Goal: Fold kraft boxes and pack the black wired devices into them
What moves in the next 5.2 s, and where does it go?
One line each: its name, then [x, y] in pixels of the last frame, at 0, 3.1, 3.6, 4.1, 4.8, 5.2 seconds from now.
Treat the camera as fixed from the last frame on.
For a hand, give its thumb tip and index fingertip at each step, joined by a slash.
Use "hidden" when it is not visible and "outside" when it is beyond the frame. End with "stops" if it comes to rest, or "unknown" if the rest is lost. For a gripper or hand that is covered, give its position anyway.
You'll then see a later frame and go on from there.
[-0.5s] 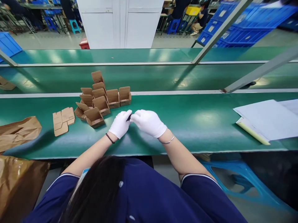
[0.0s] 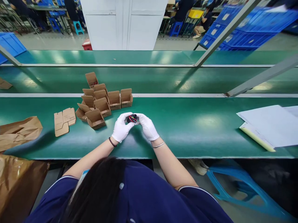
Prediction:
small kraft box: [65, 121] [111, 109] [113, 112] [123, 108] [124, 103] [132, 102]
left hand: [134, 123]/[133, 114] [92, 97]/[101, 96] unknown
right hand: [136, 117]/[132, 116] [116, 95]/[119, 95] [113, 103]/[112, 99] [120, 105]/[121, 102] [132, 103]/[135, 99] [133, 106]/[128, 104]

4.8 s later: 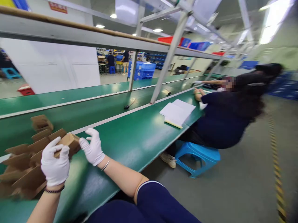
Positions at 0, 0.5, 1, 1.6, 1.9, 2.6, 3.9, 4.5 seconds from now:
black wired device: [127, 107] [127, 107] [127, 107] [106, 113] [78, 138] [72, 157] [67, 163] [59, 155]
small kraft box: [69, 145] [76, 141] [83, 148] [75, 149] [75, 149] [75, 149] [75, 149] [74, 151]
left hand: [66, 147]/[64, 145] [65, 155]/[64, 142] [87, 154]/[69, 143] [96, 149]/[92, 137] [90, 136]/[85, 130] [86, 155]/[84, 140] [86, 157]/[81, 149] [83, 157]/[64, 148]
right hand: [79, 142]/[83, 135] [77, 145]/[75, 144] [87, 134]/[91, 134] [109, 116]/[110, 113] [94, 144]/[93, 139] [93, 146]/[92, 147] [83, 153]/[83, 150] [77, 146]/[77, 145]

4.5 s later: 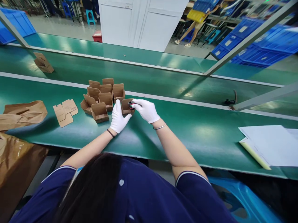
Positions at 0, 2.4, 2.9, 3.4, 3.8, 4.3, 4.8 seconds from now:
black wired device: [229, 102] [229, 102] [229, 102] [229, 102] [229, 102] [188, 93] [166, 88]
small kraft box: [128, 107] [110, 66] stops
small kraft box: [65, 112] [132, 116] [135, 106] [135, 108] [139, 103] [130, 111] [132, 107]
right hand: [132, 104]/[131, 103] [146, 94]/[143, 95] [139, 99]/[136, 100] [146, 104]/[140, 101] [141, 105]/[134, 101] [163, 91]/[161, 89] [162, 92]/[164, 89]

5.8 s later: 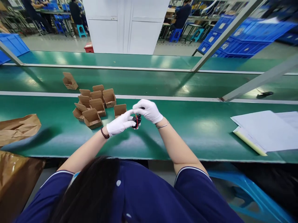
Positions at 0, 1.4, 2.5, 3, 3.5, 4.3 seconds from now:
black wired device: [136, 121] [121, 114] hidden hidden hidden hidden
left hand: [138, 122]/[140, 112] [127, 117]/[123, 109] [105, 130]/[102, 117] unknown
right hand: [133, 110]/[132, 109] [127, 115]/[126, 112] unknown

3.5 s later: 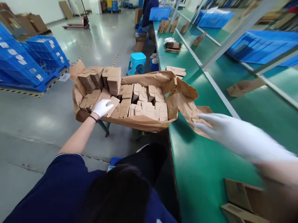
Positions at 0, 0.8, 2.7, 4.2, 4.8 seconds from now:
stack of flat kraft box blanks: [143, 111] [142, 117] [130, 111] [249, 144] [249, 144]
left hand: [112, 104]/[111, 101] [138, 129]/[136, 118] unknown
right hand: [186, 121]/[185, 117] [143, 117]/[153, 115] [135, 108]/[139, 108] unknown

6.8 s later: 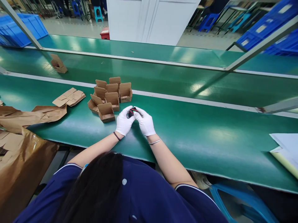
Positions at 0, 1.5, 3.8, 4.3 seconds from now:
small kraft box: [125, 92] [140, 80] hidden hidden
stack of flat kraft box blanks: [69, 97] [73, 101] [40, 142] [40, 142]
small kraft box: hidden hidden [69, 119] [81, 108]
left hand: [135, 114]/[132, 106] [82, 93]/[73, 93] [44, 109]/[64, 102] [77, 105]/[84, 98]
right hand: [134, 112]/[132, 108] [136, 75]/[138, 77] unknown

